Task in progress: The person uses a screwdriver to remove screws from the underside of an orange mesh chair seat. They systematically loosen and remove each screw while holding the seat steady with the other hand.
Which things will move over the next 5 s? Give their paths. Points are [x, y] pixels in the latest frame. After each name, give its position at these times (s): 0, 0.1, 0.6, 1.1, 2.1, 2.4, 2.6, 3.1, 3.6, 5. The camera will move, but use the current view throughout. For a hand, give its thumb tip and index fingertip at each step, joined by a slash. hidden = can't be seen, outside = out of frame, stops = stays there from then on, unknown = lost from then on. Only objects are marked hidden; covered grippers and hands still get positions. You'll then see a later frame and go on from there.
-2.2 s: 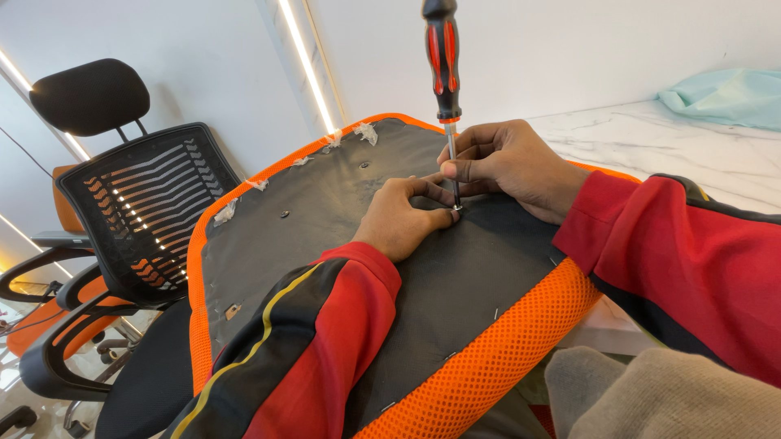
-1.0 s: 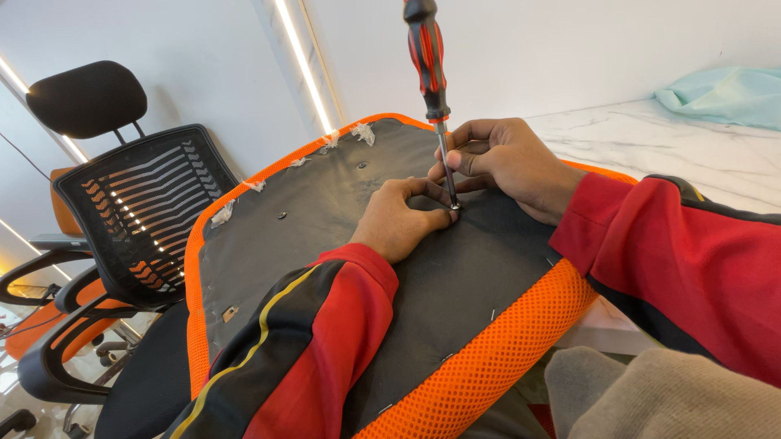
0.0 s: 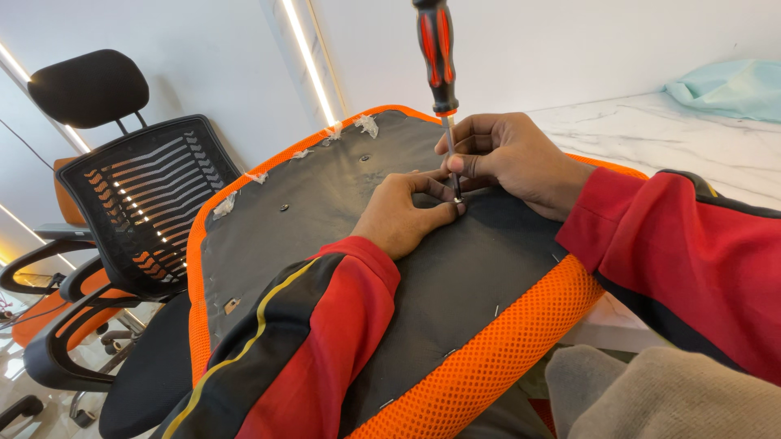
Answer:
red and black screwdriver: [443, 94] [435, 95] [425, 101] [440, 97] [440, 101] [426, 101] [442, 98] [448, 94] [441, 96] [429, 99]

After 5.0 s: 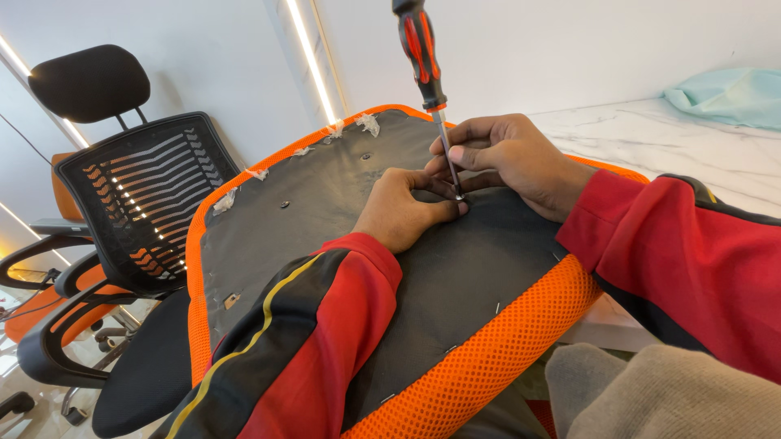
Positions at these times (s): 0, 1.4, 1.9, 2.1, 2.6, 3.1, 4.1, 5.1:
red and black screwdriver: [432, 94] [449, 89] [444, 89] [465, 88] [470, 88] [471, 90] [456, 88] [447, 90]
right hand: [456, 154]/[440, 152] [449, 150]/[438, 150] [448, 153]/[443, 147] [454, 154]/[448, 144] [451, 155]/[441, 147] [462, 144]/[451, 142] [449, 156]/[454, 144] [440, 161]/[442, 155]

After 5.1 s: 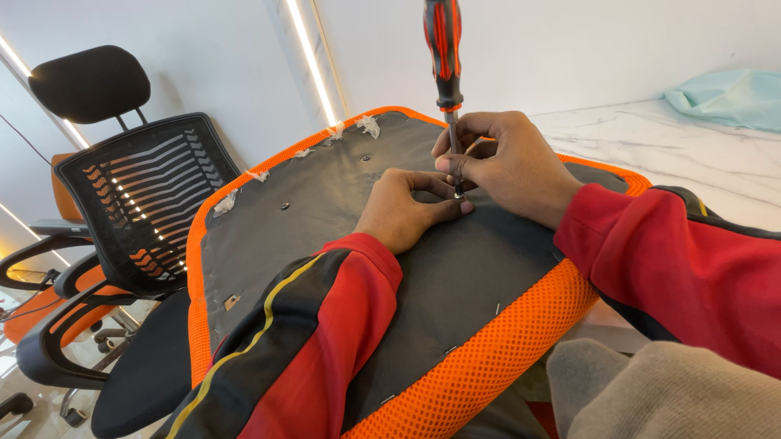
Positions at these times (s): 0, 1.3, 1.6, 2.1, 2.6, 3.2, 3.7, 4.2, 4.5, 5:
red and black screwdriver: [448, 91] [354, 204] [376, 236] [414, 276] [407, 197] [482, 88] [441, 91] [445, 90] [453, 90] [472, 88]
left hand: [471, 206]/[459, 199] [466, 206]/[457, 196] [452, 208]/[440, 203] [440, 206]/[434, 206] [463, 206]/[452, 204] [466, 208]/[455, 200] [467, 208]/[453, 199] [460, 210]/[456, 198] [458, 209]/[459, 198] [469, 210]/[456, 203]
right hand: [440, 162]/[442, 156] [435, 179]/[441, 174] [437, 197]/[426, 199] [444, 215]/[429, 205] [451, 179]/[446, 176] [461, 144]/[456, 155] [444, 161]/[452, 158] [451, 157]/[447, 167] [448, 160]/[446, 164] [458, 156]/[458, 145]

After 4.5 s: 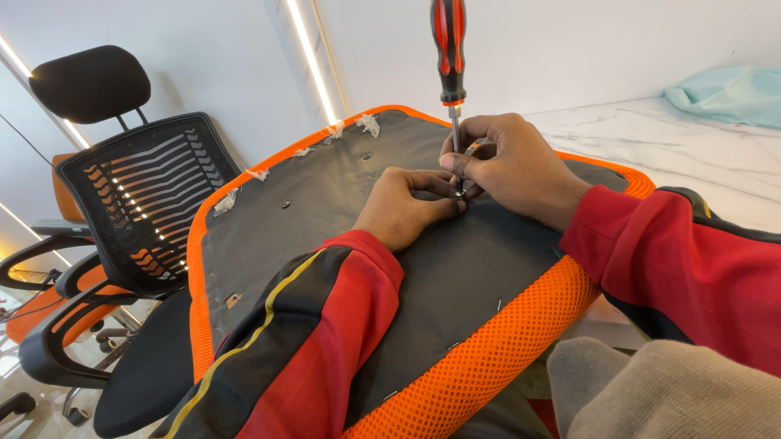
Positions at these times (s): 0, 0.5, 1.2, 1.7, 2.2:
red and black screwdriver: [453, 88] [472, 86] [480, 87] [485, 84] [449, 86]
left hand: [457, 207]/[459, 196] [469, 208]/[456, 201] [474, 207]/[445, 210] [467, 207]/[453, 204] [467, 208]/[458, 195]
right hand: [447, 158]/[446, 162] [458, 154]/[458, 143] [463, 152]/[461, 143] [464, 153]/[464, 142] [451, 159]/[449, 147]

